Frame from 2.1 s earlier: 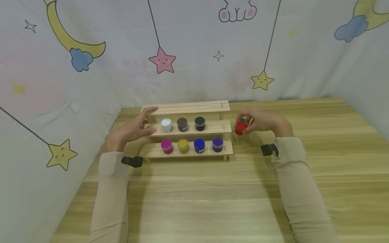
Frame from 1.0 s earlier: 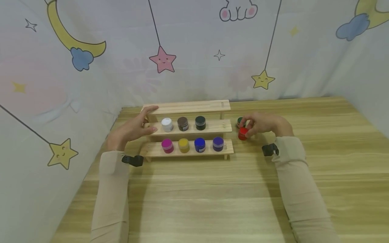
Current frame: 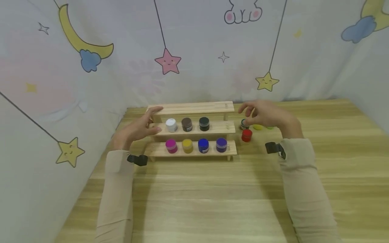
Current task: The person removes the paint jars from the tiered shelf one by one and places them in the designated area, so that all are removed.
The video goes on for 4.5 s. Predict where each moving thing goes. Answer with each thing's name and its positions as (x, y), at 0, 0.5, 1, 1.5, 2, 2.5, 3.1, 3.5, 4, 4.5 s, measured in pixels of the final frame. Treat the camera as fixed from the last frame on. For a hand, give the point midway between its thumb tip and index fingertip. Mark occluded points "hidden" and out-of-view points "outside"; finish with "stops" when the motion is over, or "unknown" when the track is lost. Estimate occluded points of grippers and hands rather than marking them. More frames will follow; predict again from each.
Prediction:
black paint jar: (204, 124) (204, 124) (204, 124) (204, 124) (207, 125) (214, 126) (225, 124) (235, 120) (248, 120) (259, 125)
right hand: (236, 119) (221, 115) (206, 119) (198, 123) (201, 125) (209, 126) (220, 125) (230, 121) (242, 120) (252, 126)

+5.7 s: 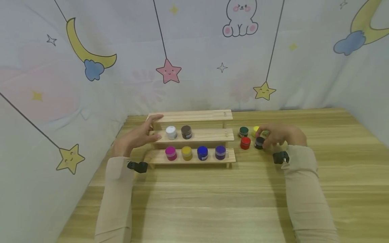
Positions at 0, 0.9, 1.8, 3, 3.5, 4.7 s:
brown paint jar: (187, 132) (187, 132) (187, 132) (187, 132) (188, 132) (201, 133)
right hand: (255, 142) (251, 133) (235, 119) (189, 131) (184, 133) (195, 131)

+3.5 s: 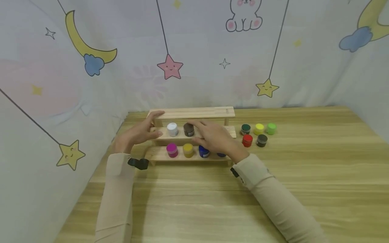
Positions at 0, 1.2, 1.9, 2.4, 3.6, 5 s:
brown paint jar: (189, 130) (202, 131) (224, 123) (240, 120) (269, 129) (275, 141)
right hand: (186, 130) (197, 129) (218, 122) (233, 120) (261, 129) (268, 134)

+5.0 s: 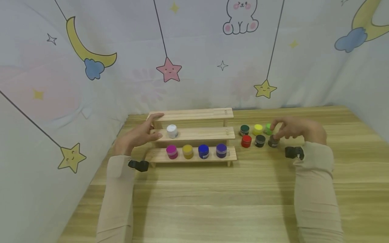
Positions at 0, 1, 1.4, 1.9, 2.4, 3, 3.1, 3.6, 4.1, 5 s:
white paint jar: (172, 131) (172, 131) (172, 131) (172, 131) (172, 131) (172, 131) (172, 131) (172, 132) (175, 132) (200, 118)
right hand: (266, 134) (255, 121) (250, 115) (228, 110) (193, 113) (171, 124) (169, 128) (167, 134) (170, 134) (193, 118)

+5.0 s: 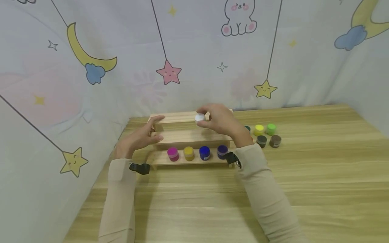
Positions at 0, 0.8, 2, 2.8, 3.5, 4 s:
white paint jar: (200, 119) (233, 110) (281, 124) (289, 140) stops
right hand: (194, 120) (226, 112) (272, 123) (283, 139) (281, 131) (270, 124)

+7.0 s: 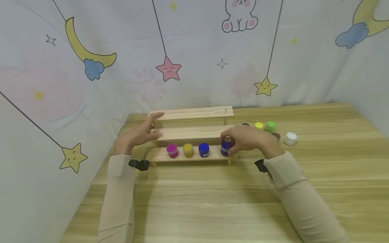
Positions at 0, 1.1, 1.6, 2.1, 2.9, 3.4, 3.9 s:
purple paint jar: (226, 148) (248, 143) (250, 146) (249, 152) stops
right hand: (221, 150) (242, 144) (245, 147) (245, 151) (244, 150) (235, 143) (218, 138)

